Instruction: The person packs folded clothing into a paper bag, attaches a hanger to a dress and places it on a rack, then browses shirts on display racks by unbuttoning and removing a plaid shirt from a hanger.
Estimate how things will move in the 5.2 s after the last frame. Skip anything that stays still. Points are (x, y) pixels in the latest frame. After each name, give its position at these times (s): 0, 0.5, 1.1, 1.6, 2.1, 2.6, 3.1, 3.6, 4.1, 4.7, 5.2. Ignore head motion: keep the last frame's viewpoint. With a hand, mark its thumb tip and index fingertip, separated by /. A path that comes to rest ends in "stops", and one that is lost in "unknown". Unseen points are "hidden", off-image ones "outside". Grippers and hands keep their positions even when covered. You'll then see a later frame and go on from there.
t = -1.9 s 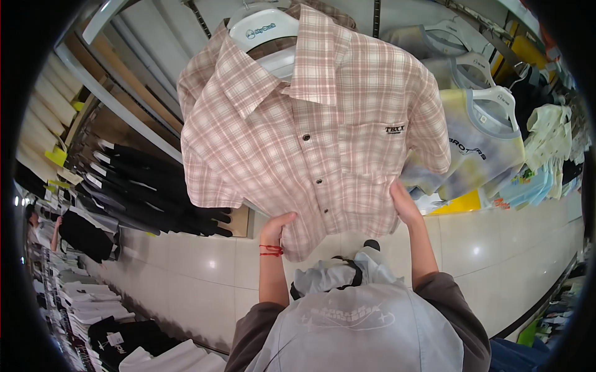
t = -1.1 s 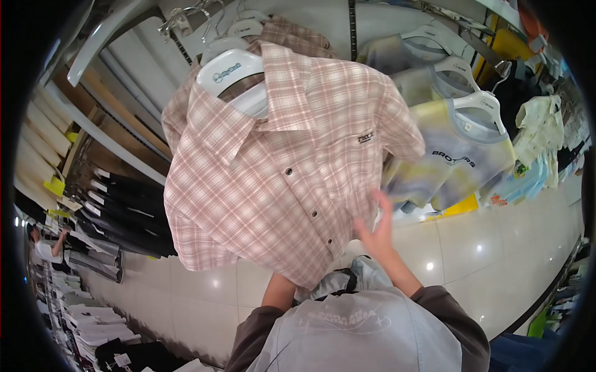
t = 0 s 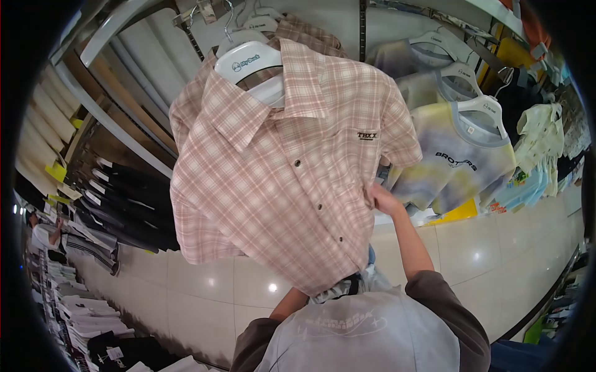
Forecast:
pink plaid shirt: (291, 167) (271, 183) (271, 181) (287, 163) (292, 154) (281, 147) (284, 154) (288, 156) (290, 156) (295, 154) (299, 153)
right hand: (365, 187)/(359, 179) (315, 275)/(306, 256) (342, 236)/(341, 223) (353, 199)/(352, 197) (348, 220)/(351, 213) (336, 236)/(340, 225) (321, 240)/(324, 233) (337, 245)/(337, 241) (345, 246)/(345, 244) (358, 240)/(357, 237) (361, 233)/(362, 230)

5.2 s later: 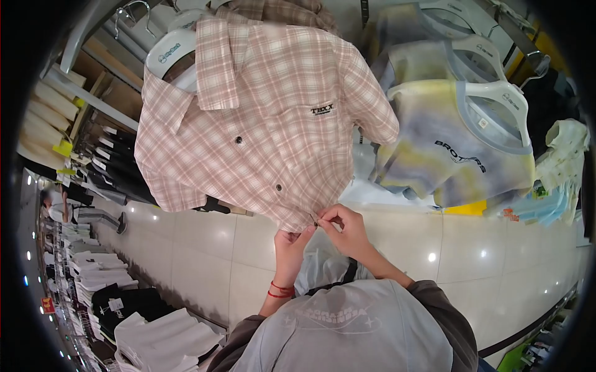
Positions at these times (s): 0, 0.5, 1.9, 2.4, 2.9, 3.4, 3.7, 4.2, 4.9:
pink plaid shirt: (263, 128) (257, 121) (243, 119) (243, 123) (241, 122) (237, 126) (220, 126) (208, 123) (214, 121)
left hand: (309, 228)/(310, 218) (268, 214)/(251, 204) (268, 192)/(260, 188) (268, 195)/(258, 197) (263, 196)/(253, 197) (228, 195)/(216, 180) (232, 165)/(208, 145) (224, 162)/(209, 158) (228, 162)/(222, 152)
right hand: (322, 222)/(324, 219) (324, 210)/(323, 204) (266, 193)/(272, 186) (265, 196)/(272, 190) (264, 195)/(268, 192) (282, 175)/(284, 172) (266, 202)/(265, 203) (217, 167)/(221, 158) (225, 160)/(228, 155)

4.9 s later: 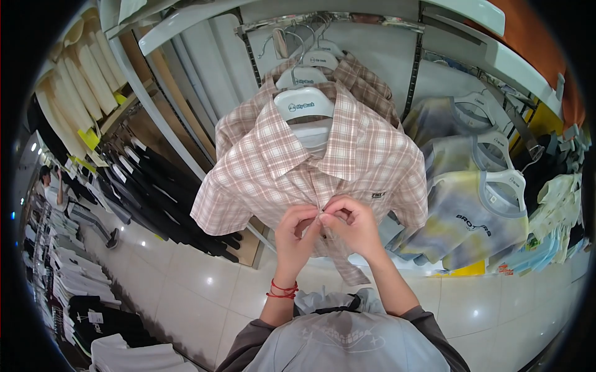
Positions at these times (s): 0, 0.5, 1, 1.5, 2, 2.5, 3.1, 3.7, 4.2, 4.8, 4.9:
pink plaid shirt: (315, 181) (313, 184) (315, 184) (316, 184) (316, 184) (315, 183) (312, 181) (319, 179) (313, 180) (320, 191) (321, 192)
left hand: (319, 221)/(317, 211) (319, 220)/(315, 215) (325, 221)/(318, 215) (324, 221)/(317, 215) (325, 222)/(319, 214) (326, 224)/(320, 216) (319, 222)/(309, 211) (295, 170)/(303, 153) (296, 177)/(299, 158) (309, 168)/(313, 158) (310, 168)/(314, 160)
right hand: (323, 219)/(326, 215) (324, 219)/(327, 215) (328, 219)/(331, 213) (333, 221)/(334, 216) (332, 219)/(337, 215) (334, 218)/(340, 215) (349, 203)/(355, 201) (344, 207)/(350, 193) (312, 189)/(320, 166) (320, 169)/(323, 159) (320, 168)/(322, 160)

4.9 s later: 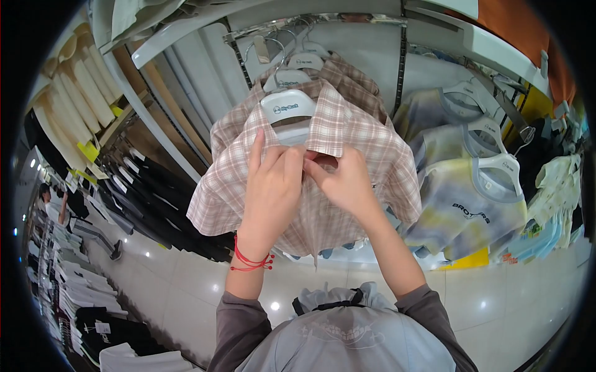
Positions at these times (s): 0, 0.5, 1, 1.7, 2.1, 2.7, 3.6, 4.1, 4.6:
pink plaid shirt: (310, 186) (308, 183) (306, 180) (286, 197) (280, 203) (371, 162) (377, 213) (360, 245) (367, 282)
left hand: (298, 164)/(301, 155) (296, 164)/(298, 156) (295, 159)/(290, 149) (255, 151)/(251, 143) (212, 142)/(216, 129) (207, 146)/(207, 120) (273, 233)/(272, 223) (303, 240)/(300, 233) (270, 221)/(268, 215)
right hand: (307, 163)/(309, 156) (307, 164)/(310, 155) (307, 161)/(306, 150) (367, 127)/(372, 129) (391, 124)/(398, 118) (390, 130)/(395, 122) (377, 202)/(381, 179) (370, 225)/(373, 208) (373, 271)/(367, 262)

